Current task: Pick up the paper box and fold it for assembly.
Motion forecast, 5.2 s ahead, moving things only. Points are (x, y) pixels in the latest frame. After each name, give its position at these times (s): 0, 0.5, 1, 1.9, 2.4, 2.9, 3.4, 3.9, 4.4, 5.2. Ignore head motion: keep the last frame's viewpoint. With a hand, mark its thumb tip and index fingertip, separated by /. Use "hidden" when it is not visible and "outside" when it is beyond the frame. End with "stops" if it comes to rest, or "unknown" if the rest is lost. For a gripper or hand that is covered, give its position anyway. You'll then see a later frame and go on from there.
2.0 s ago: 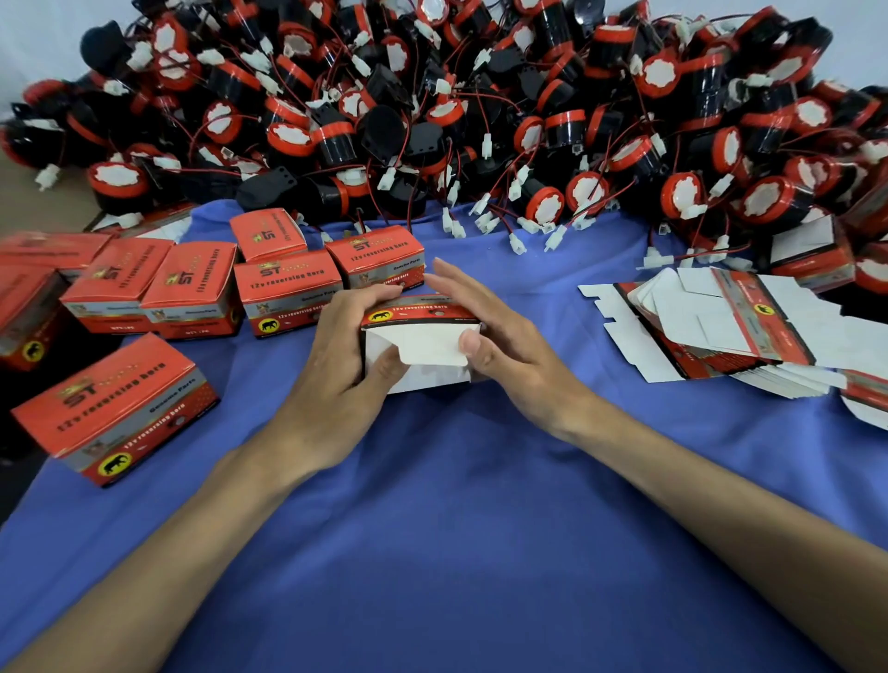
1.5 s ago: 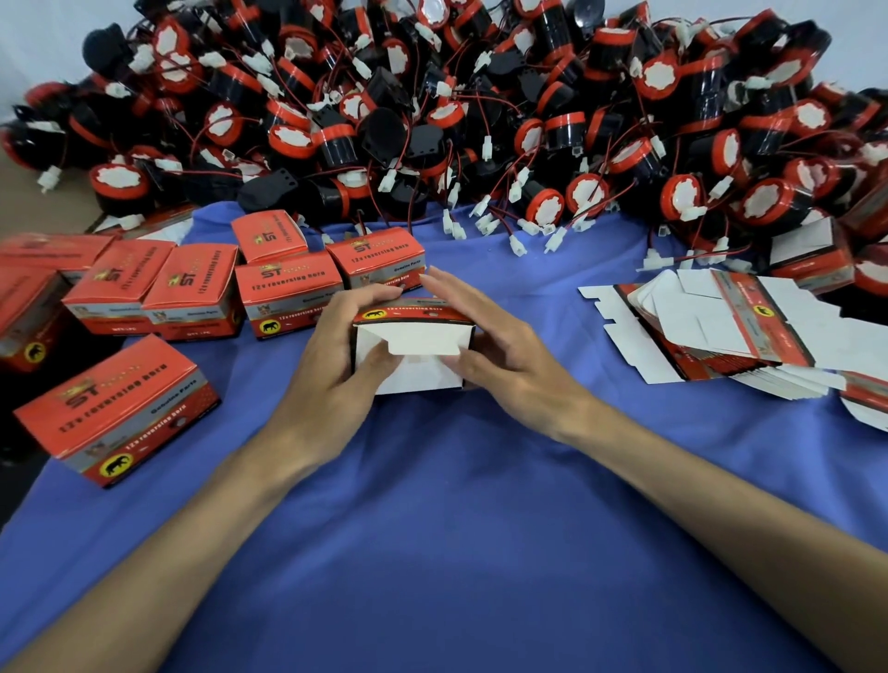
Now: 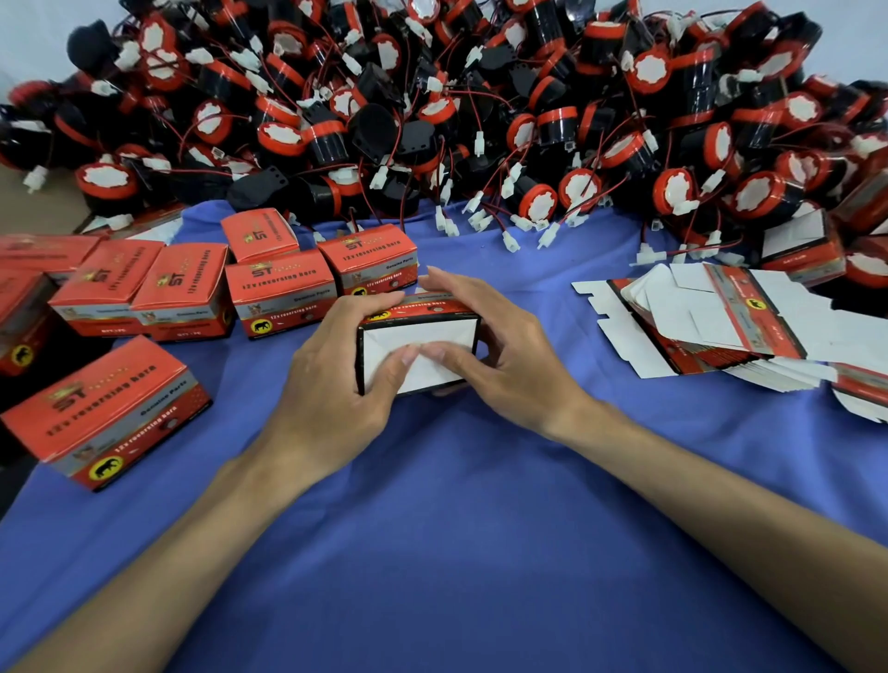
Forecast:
red printed paper box: (418, 344) (422, 344) (413, 330) (417, 319) (409, 352) (404, 333) (406, 332) (410, 333) (414, 362) (413, 338)
left hand: (416, 341)/(404, 290) (411, 339)/(392, 303) (398, 329)/(337, 275) (378, 362)/(385, 376) (359, 370)/(361, 389) (438, 414)/(397, 296) (430, 394)/(395, 304) (417, 394)/(391, 301) (438, 402)/(428, 313) (433, 401)/(411, 321)
right hand: (425, 338)/(432, 273) (428, 334)/(432, 273) (439, 320)/(445, 269) (426, 361)/(445, 326) (437, 386)/(432, 364) (450, 384)/(419, 353) (429, 370)/(407, 361) (420, 371)/(392, 364) (476, 367)/(433, 371) (474, 336)/(441, 327)

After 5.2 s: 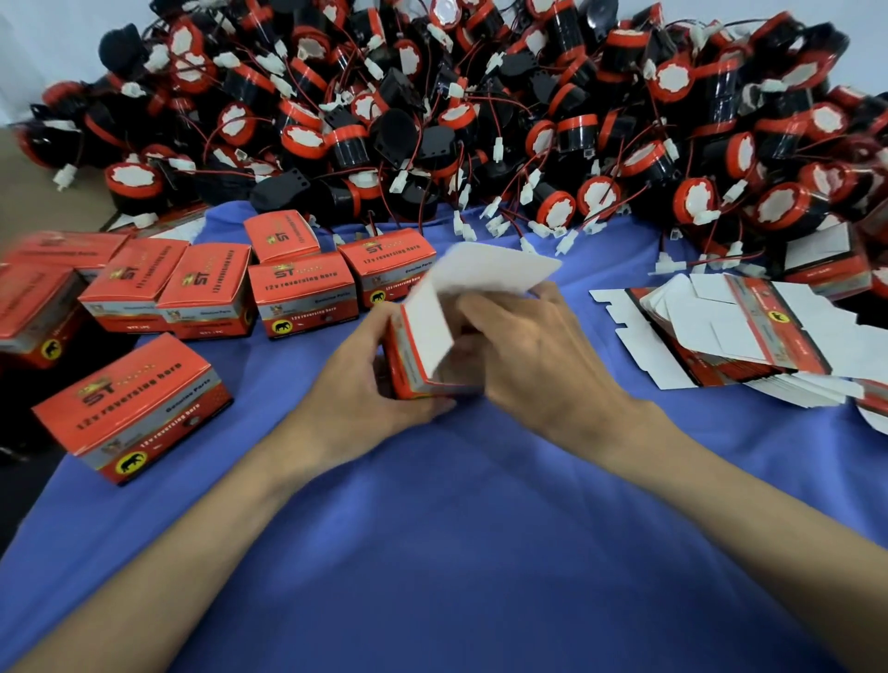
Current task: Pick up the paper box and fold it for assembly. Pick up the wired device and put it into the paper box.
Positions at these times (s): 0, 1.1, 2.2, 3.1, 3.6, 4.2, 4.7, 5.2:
red printed paper box: (437, 344) (453, 322) (419, 333) (411, 311) stops
black and red wired horn: hidden hidden hidden (479, 395) (465, 390) (463, 405) (458, 402) (466, 398)
left hand: (451, 406)/(432, 326) (434, 353)/(445, 329) (428, 312)/(351, 254) (478, 416)/(450, 372) (509, 429)/(459, 367) (493, 452)/(483, 361) (490, 440)/(475, 348) (497, 426)/(465, 326)
right hand: (494, 342)/(462, 333) (494, 346)/(446, 334) (547, 242)/(550, 212) (332, 265)/(371, 267) (408, 239)/(442, 219) (509, 362)/(484, 366) (463, 425)/(465, 359) (447, 416)/(498, 402)

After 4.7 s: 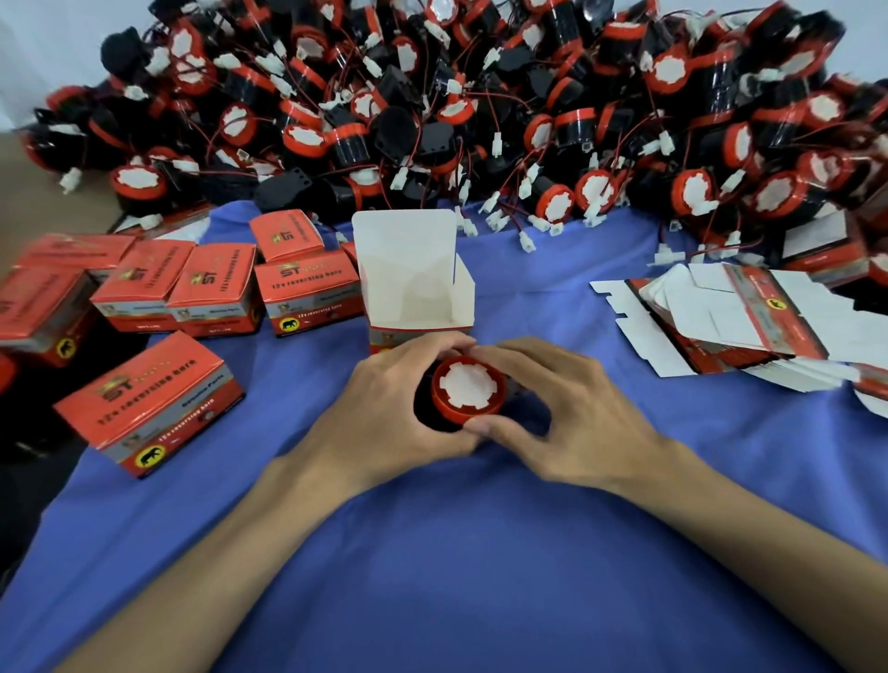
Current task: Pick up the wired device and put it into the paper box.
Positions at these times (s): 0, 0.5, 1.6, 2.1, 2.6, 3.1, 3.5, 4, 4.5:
red printed paper box: (418, 305) (418, 305) (425, 331) (411, 320) (408, 320) (426, 327) stops
black and red wired horn: (462, 391) (470, 387) (419, 274) (407, 313) (412, 316) (429, 313) stops
left hand: (494, 428)/(478, 339) (500, 414)/(467, 318) (380, 323)/(386, 271) (413, 355)/(386, 281) (430, 355)/(390, 288) (429, 354)/(390, 292) (428, 352)/(390, 285) (430, 349)/(399, 281) (432, 348)/(396, 280)
right hand: (467, 414)/(468, 350) (451, 405)/(500, 391) (404, 260)/(427, 236) (400, 296)/(438, 295) (422, 304)/(443, 304) (467, 278)/(472, 272) (481, 290)/(454, 284) (473, 300)/(461, 300) (473, 303)/(464, 312)

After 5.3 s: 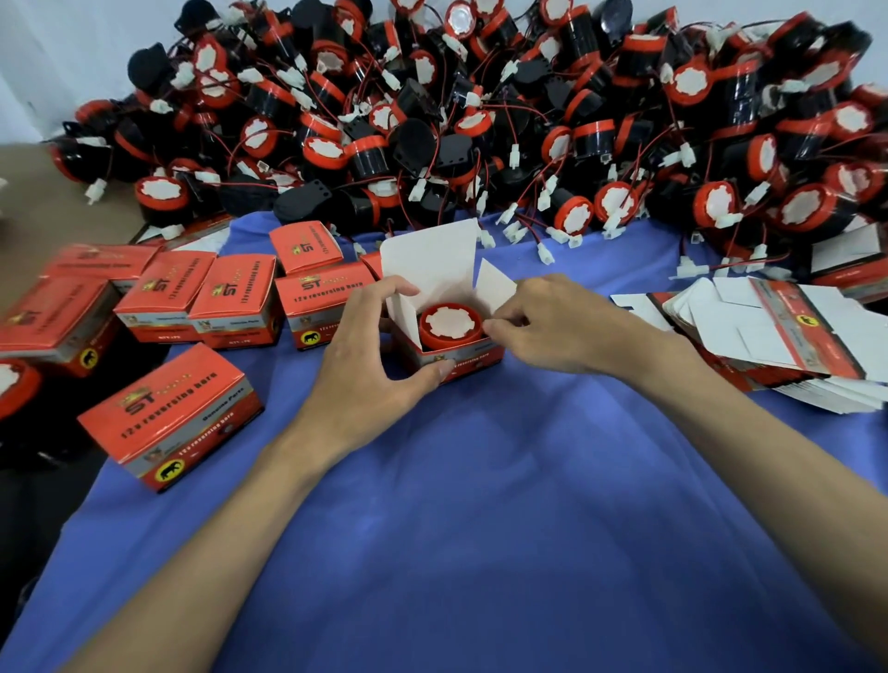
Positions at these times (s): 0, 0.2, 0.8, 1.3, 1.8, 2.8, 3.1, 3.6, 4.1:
red printed paper box: (450, 337) (449, 337) (449, 355) (453, 358) (454, 359) (449, 354) (441, 354) (446, 355) (445, 363)
left hand: (453, 361)/(419, 289) (448, 357)/(420, 266) (429, 336)/(439, 293) (450, 331)/(448, 300) (438, 345)/(445, 296) (451, 369)/(446, 312) (447, 363)/(438, 304) (450, 359)/(456, 308) (454, 356)/(456, 314)
right hand: (493, 315)/(533, 338) (486, 313)/(486, 309) (487, 325)/(485, 259) (486, 291)/(466, 299) (473, 331)/(463, 307) (477, 346)/(468, 308) (471, 350)/(450, 308) (474, 342)/(469, 312) (475, 352)/(463, 323)

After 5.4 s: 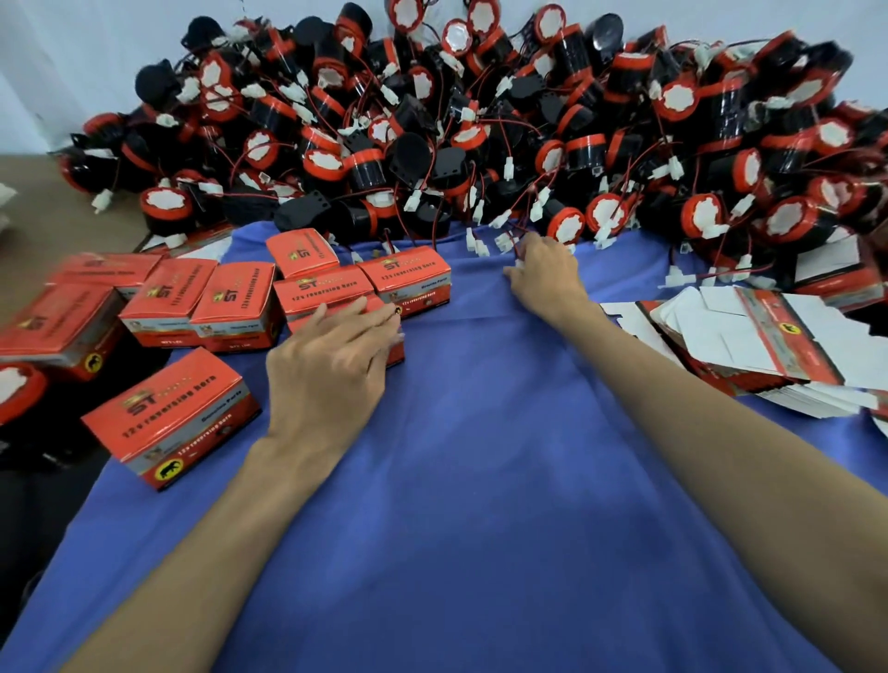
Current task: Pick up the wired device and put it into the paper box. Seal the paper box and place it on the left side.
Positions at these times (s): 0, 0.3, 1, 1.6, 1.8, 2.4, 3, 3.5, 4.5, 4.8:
red printed paper box: (354, 333) (347, 327) (337, 333) (326, 339) stops
black and red wired horn: hidden hidden (495, 255) (457, 377) (427, 347) (453, 332) (462, 340) (486, 331) stops
red and white folding box blank: (777, 334) (777, 334) (777, 334) (777, 334) (777, 334) (777, 334) (777, 334) (777, 334) (768, 334) (460, 331)
left hand: (376, 336)/(389, 322) (382, 328)/(390, 325) (397, 329)/(403, 292) (485, 386)/(456, 342) (469, 363)/(431, 309) (477, 365)/(443, 286) (480, 377)/(460, 298) (448, 373)/(448, 325) (448, 344)/(461, 332) (408, 318)/(407, 355)
right hand: (514, 267)/(525, 256) (514, 267)/(501, 258) (462, 308)/(486, 327) (536, 340)/(553, 347) (526, 317)/(516, 330) (473, 323)/(476, 311) (452, 354)/(437, 295) (514, 276)/(523, 260) (648, 278)/(631, 269) (420, 407)/(364, 361)

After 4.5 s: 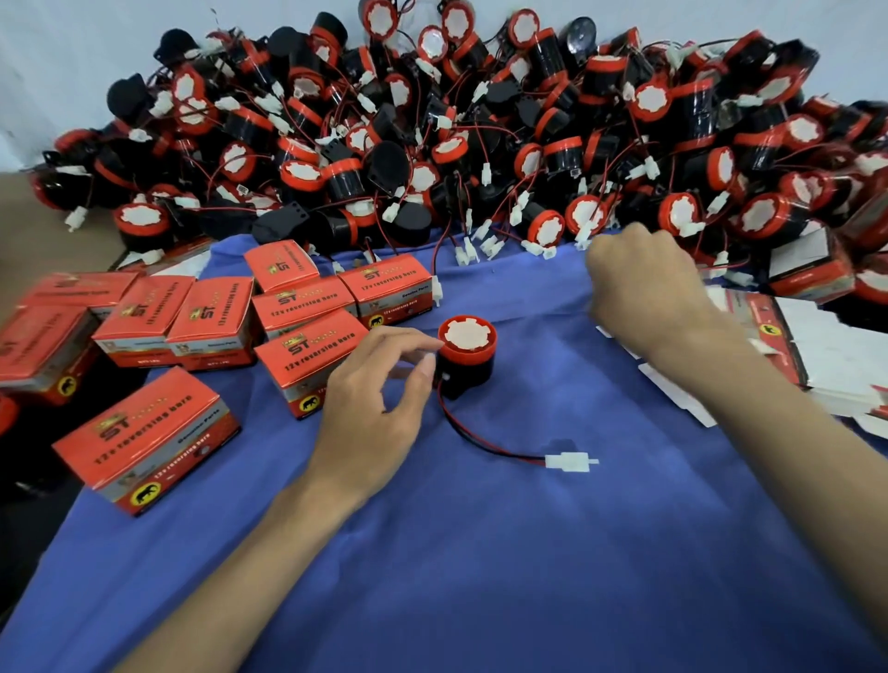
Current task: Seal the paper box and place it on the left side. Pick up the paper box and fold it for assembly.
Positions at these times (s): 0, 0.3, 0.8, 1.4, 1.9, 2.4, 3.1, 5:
red and white folding box blank: (742, 333) (434, 345) (410, 340) (425, 365) (440, 372) (477, 400) (453, 385) (429, 414)
left hand: (429, 354)/(441, 342) (388, 331)/(387, 367) (377, 334)/(375, 306) (412, 369)/(405, 338) (401, 350)/(423, 352) (437, 379)/(464, 332) (471, 378)/(418, 287) (385, 373)/(410, 378)
right hand: (625, 281)/(608, 272) (401, 421)/(344, 376) (468, 298)/(459, 303) (474, 299)/(473, 304) (501, 351)/(532, 372) (533, 355)/(525, 348) (527, 349)/(500, 317) (463, 415)/(462, 348)

